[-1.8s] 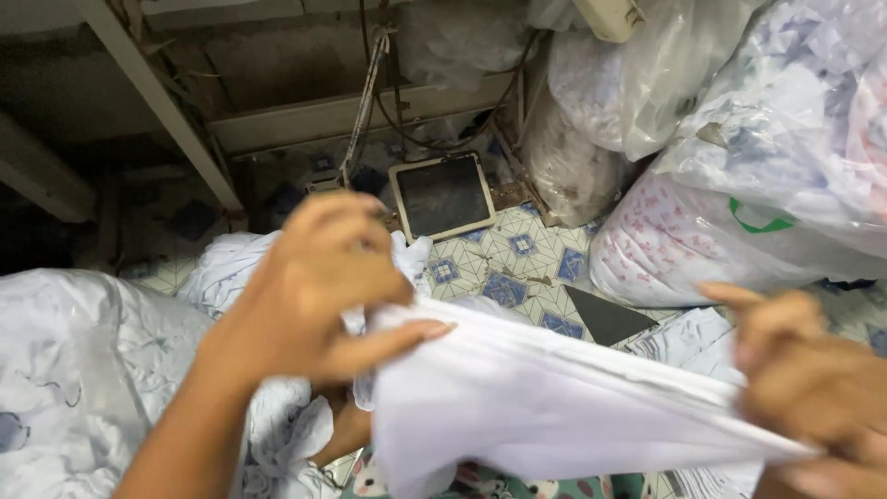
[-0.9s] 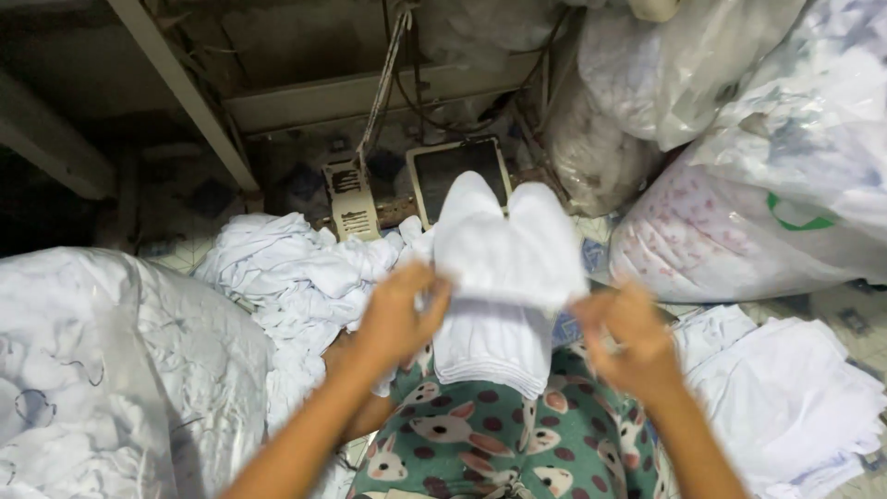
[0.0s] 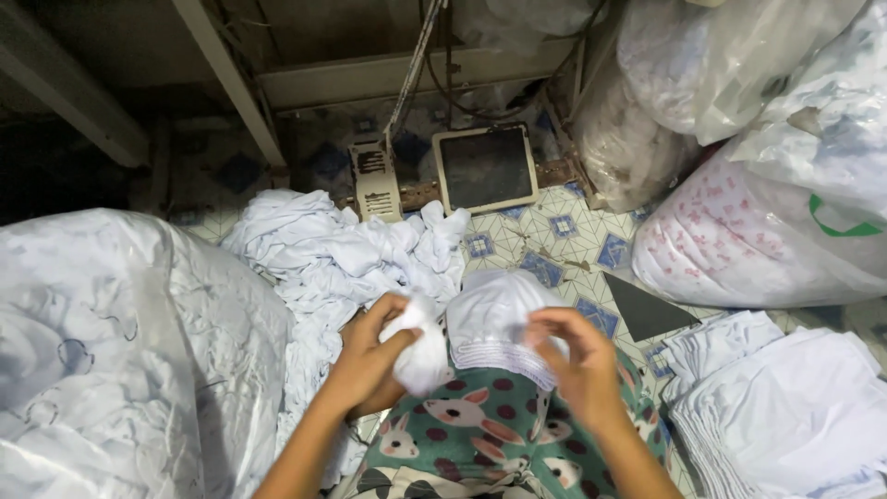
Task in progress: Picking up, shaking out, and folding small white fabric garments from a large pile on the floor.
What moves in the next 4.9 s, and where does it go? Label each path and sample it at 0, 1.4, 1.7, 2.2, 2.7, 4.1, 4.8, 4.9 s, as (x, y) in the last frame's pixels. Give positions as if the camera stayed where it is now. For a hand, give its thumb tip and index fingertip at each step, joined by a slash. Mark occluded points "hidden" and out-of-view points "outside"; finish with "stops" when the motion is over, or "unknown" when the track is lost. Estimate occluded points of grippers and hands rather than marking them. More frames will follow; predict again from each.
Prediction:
small white shorts: (420, 347) (589, 430) (587, 391) (564, 212) (500, 313) stops
left hand: (412, 338)/(416, 310) (392, 408)/(401, 374) (413, 358)/(413, 322) (488, 223)/(492, 211) (436, 358)/(447, 343) (431, 411)/(471, 357) (375, 409)/(387, 389) (317, 405)/(326, 383)
right hand: (534, 346)/(536, 312) (826, 495)/(850, 471) (803, 376)/(821, 354) (682, 231)/(681, 224) (565, 380)/(557, 346) (471, 427)/(469, 380) (567, 416)/(572, 353) (589, 397)/(592, 336)

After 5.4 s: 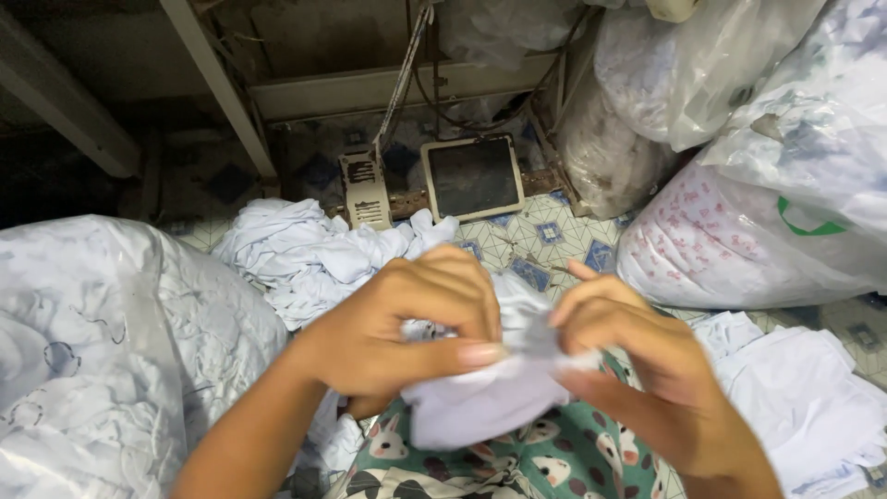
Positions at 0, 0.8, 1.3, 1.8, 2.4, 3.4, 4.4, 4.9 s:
small white shorts: (485, 388) (510, 424) (553, 308) (512, 246) (492, 296) stops
small white shorts: hidden hidden hidden hidden (394, 329) (506, 422) (564, 426) (558, 149)
left hand: (491, 355)/(457, 365) (402, 361)/(392, 339) (469, 209)/(464, 185) (462, 290)/(458, 284) (402, 357)/(379, 323) (455, 398)/(473, 339) (399, 325)/(384, 307) (469, 103)/(478, 92)
right hand: (557, 388)/(565, 373) (780, 487)/outside (724, 248)/(727, 224) (581, 310)/(576, 308) (565, 364)/(556, 327) (530, 397)/(510, 348) (839, 427)/(842, 438) (661, 141)/(656, 131)

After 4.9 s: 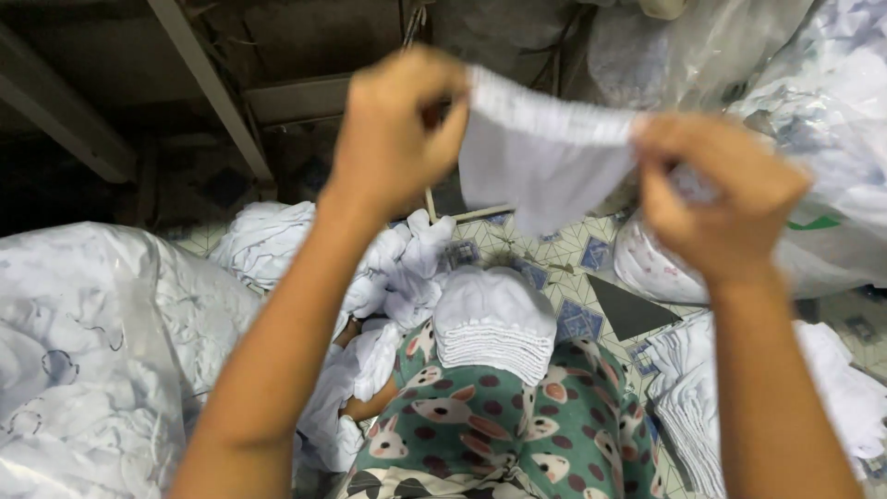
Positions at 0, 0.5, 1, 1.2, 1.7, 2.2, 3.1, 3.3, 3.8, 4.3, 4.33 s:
small white shorts: (543, 155) (482, 296) (472, 295) (472, 295) (472, 295) (472, 295) (472, 295) hidden hidden hidden hidden
small white shorts: hidden hidden (351, 373) (336, 387) (395, 394) (399, 414) (527, 156) (499, 241) (477, 288) stops
left hand: (458, 111)/(465, 99) (440, 349)/(445, 340) (359, 388)/(323, 373) (339, 359)/(322, 344) (345, 403)/(353, 404) (418, 391)/(376, 385) (470, 116)/(476, 104) (455, 277)/(455, 260) (397, 344)/(387, 317) (354, 343)/(368, 334) (352, 341)/(369, 330)
right hand: (648, 145)/(643, 136) (544, 352)/(539, 339) (546, 362)/(550, 330) (537, 342)/(542, 316) (442, 401)/(431, 384) (492, 413)/(504, 404) (650, 151)/(654, 123) (565, 294)/(560, 292) (543, 345)/(538, 317) (503, 341)/(500, 325) (494, 343)/(489, 322)

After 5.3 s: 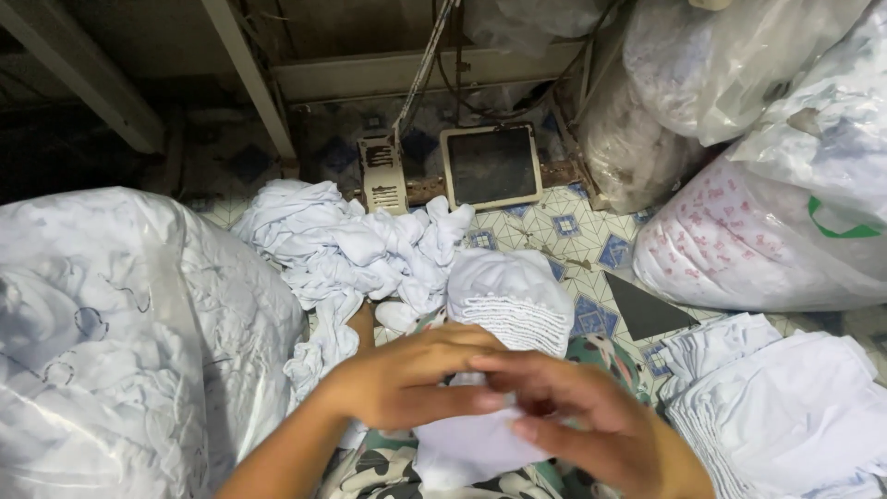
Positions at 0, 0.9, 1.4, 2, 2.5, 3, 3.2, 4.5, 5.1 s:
small white shorts: (474, 437) (620, 363) (604, 139) (513, 276) (503, 282) stops
small white shorts: hidden hidden hidden hidden (347, 429) (329, 396) hidden (533, 428) (542, 193)
left hand: (486, 403)/(503, 384) (452, 325)/(435, 318) (529, 62)/(543, 49) (448, 326)/(459, 309) (344, 446)/(334, 430) (300, 414)/(322, 376) (351, 454)/(387, 373) (339, 370)/(346, 371) (475, 203)/(488, 184)
right hand: (520, 436)/(478, 364) (761, 445)/(780, 434) (727, 122)/(751, 116) (566, 335)/(556, 326) (560, 346)/(552, 321) (527, 357)/(522, 328) (451, 411)/(444, 329) (746, 439)/(761, 381) (630, 224)/(629, 203)

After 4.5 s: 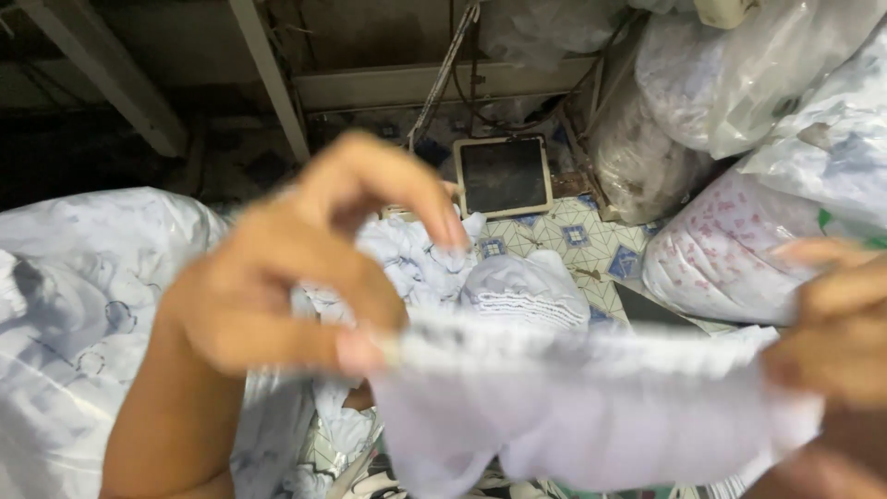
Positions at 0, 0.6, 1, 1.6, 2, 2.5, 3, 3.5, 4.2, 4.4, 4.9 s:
small white shorts: (568, 402) (574, 190) (533, 283) (532, 279) (532, 279) (532, 279) (532, 279) hidden hidden hidden hidden
small white shorts: hidden hidden (362, 363) (384, 342) (460, 343) (558, 381) (628, 114) (524, 279) (514, 280) stops
left hand: (385, 339)/(388, 344) (498, 205)/(511, 187) (467, 323)/(478, 312) (385, 344)/(381, 324) (436, 377)/(483, 281) (367, 333)/(354, 337) (527, 36)/(530, 21) (470, 307)/(478, 294) (374, 352)/(340, 335) (356, 381)/(329, 369) (350, 291)/(355, 288)
right hand: (766, 443)/(783, 385) (650, 231)/(650, 210) (585, 340)/(573, 327) (583, 324)/(575, 295) (455, 367)/(445, 308) (730, 377)/(739, 337) (768, 30)/(783, 26) (581, 328)/(570, 315) (493, 337)/(513, 311) (493, 337)/(512, 308) (503, 323)/(516, 301)

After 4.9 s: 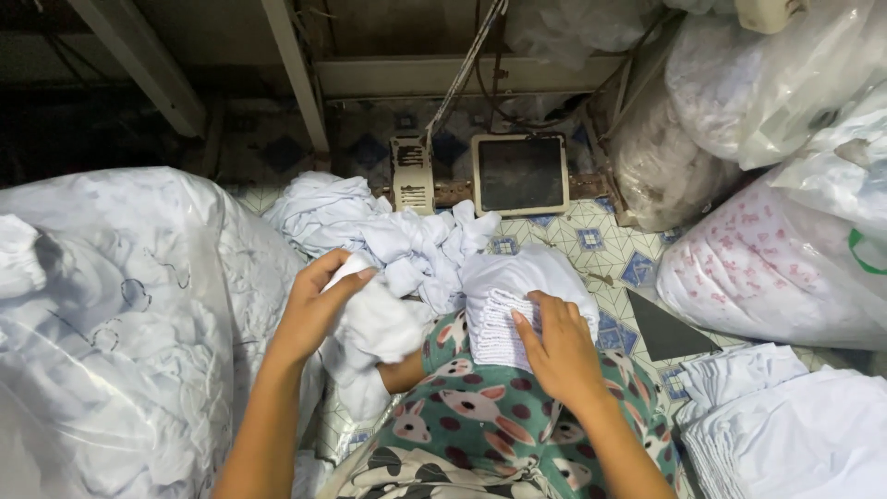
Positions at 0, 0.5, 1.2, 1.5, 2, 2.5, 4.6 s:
small white shorts: (371, 326) (462, 389) (478, 367) (517, 420) (650, 363) (644, 137) hidden
left hand: (363, 281)/(368, 277) (467, 334)/(485, 305) (434, 397)/(445, 378) (441, 418)/(444, 372) (517, 259)/(496, 241) (560, 72)/(575, 45) outside
right hand: (516, 320)/(530, 299) (482, 405)/(514, 297) (501, 416)/(514, 373) (620, 432)/(655, 406) outside (755, 104)/(754, 87) (652, 394)/(638, 373)

